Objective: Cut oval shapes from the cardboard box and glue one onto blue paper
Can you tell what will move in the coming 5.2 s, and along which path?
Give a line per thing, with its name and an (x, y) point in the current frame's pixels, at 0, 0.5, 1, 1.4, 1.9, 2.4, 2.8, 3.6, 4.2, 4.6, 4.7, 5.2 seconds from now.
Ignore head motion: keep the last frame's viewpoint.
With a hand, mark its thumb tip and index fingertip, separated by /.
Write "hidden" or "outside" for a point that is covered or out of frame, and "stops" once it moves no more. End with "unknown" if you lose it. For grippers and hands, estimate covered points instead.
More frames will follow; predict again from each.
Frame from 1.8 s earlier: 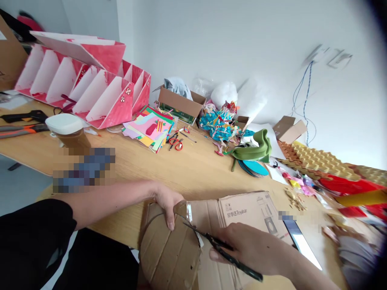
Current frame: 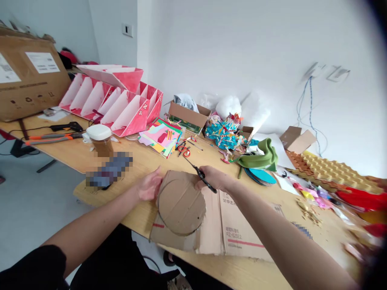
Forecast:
black-handled scissors: (200, 174) (201, 164) (204, 165) (204, 167) (198, 169) (218, 201) (216, 221) (218, 219) (213, 207) (214, 201) stops
flattened printed cardboard box: (221, 217) (215, 208) (214, 209) (214, 209) (217, 212) (219, 213) (217, 210) (215, 208) (217, 216) (219, 216) stops
cardboard oval with one blue paper side: (181, 206) (182, 191) (182, 190) (180, 192) (175, 193) (171, 193) (171, 194) (168, 194) (170, 202) (171, 203) stops
left hand: (163, 168)/(175, 186) (161, 177)/(175, 187) (165, 214)/(171, 196) (167, 199)/(168, 196) (170, 193)/(173, 184) (168, 191)/(169, 181) (167, 192)/(168, 183) (164, 191)/(166, 179) (165, 199)/(170, 184) (165, 198)/(170, 184) (165, 198)/(171, 185) (168, 199)/(175, 188)
right hand: (196, 190)/(200, 181) (195, 178)/(201, 170) (195, 178)/(203, 170) (195, 179)/(202, 172) (191, 181)/(198, 173) (219, 194)/(210, 213) (212, 211)/(213, 239) (219, 208)/(220, 246) (213, 196)/(207, 226) (206, 193)/(210, 222) (205, 193)/(212, 221) (200, 200)/(215, 219)

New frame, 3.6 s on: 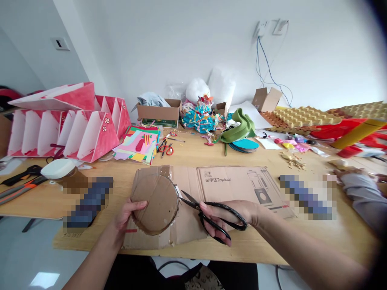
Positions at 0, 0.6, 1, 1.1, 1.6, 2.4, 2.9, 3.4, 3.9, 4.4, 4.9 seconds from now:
black-handled scissors: (206, 211) (197, 202) (195, 196) (194, 196) (193, 198) (198, 200) (200, 202) (198, 203) (195, 197) (191, 198) (190, 195)
flattened printed cardboard box: (206, 198) (209, 205) (210, 205) (209, 206) (210, 207) (211, 205) (211, 206) (212, 206) (213, 207) (208, 196) (210, 194)
cardboard oval with one blue paper side: (155, 205) (159, 212) (161, 212) (161, 213) (161, 214) (166, 215) (167, 216) (166, 217) (165, 219) (162, 212) (162, 208)
left hand: (148, 204)/(151, 188) (151, 212)/(157, 192) (150, 211)/(157, 192) (150, 212)/(158, 193) (152, 212)/(162, 194) (154, 214)/(163, 200) (155, 215)/(164, 200) unknown
right hand: (202, 201)/(216, 236) (191, 192)/(198, 222) (181, 193)/(199, 217) (180, 193)/(200, 217) (179, 201)/(203, 212) (184, 203)/(205, 211) (186, 205)/(205, 215) (185, 205)/(209, 216) (181, 197)/(201, 209) (179, 199)/(196, 209) (180, 199)/(196, 205)

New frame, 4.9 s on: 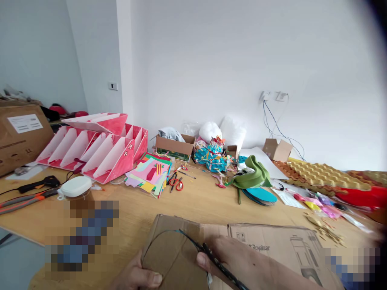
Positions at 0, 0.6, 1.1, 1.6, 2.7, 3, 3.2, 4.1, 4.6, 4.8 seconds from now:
black-handled scissors: (209, 254) (209, 244) (204, 241) (205, 236) (203, 238) (202, 237) (203, 241) (200, 243) stops
flattened printed cardboard box: (233, 258) (233, 267) (236, 270) (235, 269) (235, 273) (234, 272) (234, 281) (232, 284) (228, 283) (226, 284)
cardboard oval with one blue paper side: (174, 264) (175, 265) (176, 264) (176, 263) (176, 265) (176, 263) (172, 270) (176, 278) (173, 277) (173, 277)
left hand: (159, 285)/(180, 241) (159, 285)/(180, 242) (161, 284)/(182, 238) (163, 288)/(183, 238) (160, 286)/(183, 236) (159, 283)/(182, 236) (156, 283)/(178, 238) outside/(183, 243) stops
right hand: (199, 256)/(214, 270) (192, 247)/(214, 266) (185, 251)/(220, 258) (186, 255)/(222, 255) (185, 252)/(223, 255) (185, 249)/(217, 255) (183, 249)/(207, 250) (181, 251)/(209, 261) (180, 254)/(201, 258) (179, 262)/(205, 255)

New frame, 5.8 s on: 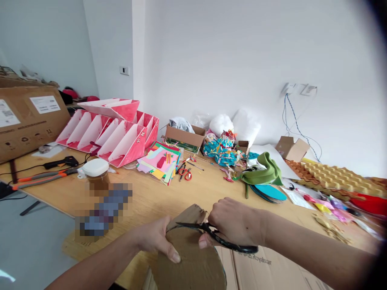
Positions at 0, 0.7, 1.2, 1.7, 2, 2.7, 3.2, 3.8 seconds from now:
black-handled scissors: (209, 230) (207, 219) (211, 221) (211, 218) (212, 218) (215, 223) (211, 225) (209, 229)
flattened printed cardboard box: (237, 270) (234, 260) (231, 258) (229, 258) (229, 259) (231, 268) (230, 272) (229, 274)
cardboard oval with one blue paper side: (190, 261) (182, 245) (182, 250) (179, 247) (179, 246) (182, 254) (181, 258) (182, 261)
left hand: (179, 267)/(197, 241) (177, 232)/(184, 219) (181, 237)/(191, 218) (176, 232)/(186, 214) (174, 230)/(183, 213) (180, 237)/(192, 216) (182, 243)/(195, 219) (183, 248)/(197, 226)
right hand: (196, 245)/(219, 237) (193, 224)/(216, 227) (198, 233)/(220, 235) (199, 229)/(218, 233) (199, 229)/(220, 234) (198, 235)/(226, 235) (194, 240)/(218, 239) (192, 242)/(214, 239)

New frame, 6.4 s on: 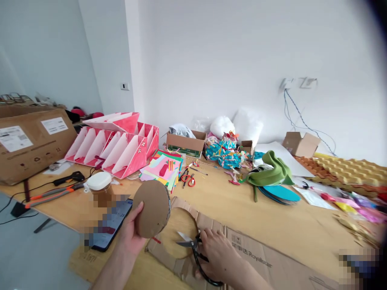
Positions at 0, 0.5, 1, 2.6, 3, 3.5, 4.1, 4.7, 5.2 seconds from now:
black-handled scissors: (197, 250) (203, 259) (203, 259) (203, 259) (203, 259) (203, 259) (203, 259) (198, 251) (241, 281)
cardboard oval with one blue paper side: (151, 209) (195, 214) (225, 231) (206, 212) (190, 205) (224, 194) (228, 189) stops
brown cardboard oval: hidden hidden hidden (210, 239) (228, 262) (264, 282) (302, 289) (173, 209) (180, 273)
left hand: (147, 205)/(147, 198) (192, 208)/(187, 201) (223, 215)/(221, 218) (191, 220)/(198, 218) (184, 210)/(186, 201) (220, 184)/(220, 185) (257, 214)/(254, 212) (166, 202)/(165, 194) (176, 247)/(175, 243)
right hand: (199, 263)/(201, 245) (219, 224)/(214, 215) (257, 239)/(250, 232) (229, 250)/(240, 253) outside outside outside (205, 260)/(204, 248) (233, 283)/(229, 280)

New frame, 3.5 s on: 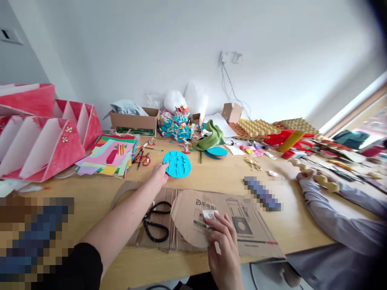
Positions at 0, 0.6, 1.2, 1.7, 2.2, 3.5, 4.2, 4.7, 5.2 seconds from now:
black-handled scissors: (154, 218) (154, 218) (150, 219) (176, 226) (174, 247) (182, 256) (180, 254) stops
brown cardboard oval: (195, 217) (217, 210) (114, 194) (123, 247) (135, 264) (143, 265) (142, 266) (139, 269) (138, 271)
left hand: (168, 158)/(170, 158) (193, 173)/(193, 172) (102, 191)/(101, 183) (116, 229)/(120, 225) (134, 241)/(140, 227) (143, 243)/(150, 230) (143, 243)/(151, 232) (142, 245)/(151, 228) (143, 252)/(146, 249)
right hand: (213, 237)/(210, 245) (233, 223)/(233, 224) (157, 223)/(156, 214) (169, 231)/(170, 229) (169, 252)/(179, 259) (174, 266)/(187, 268) (174, 257)/(177, 269) (173, 261)/(185, 270) (173, 265)/(186, 270)

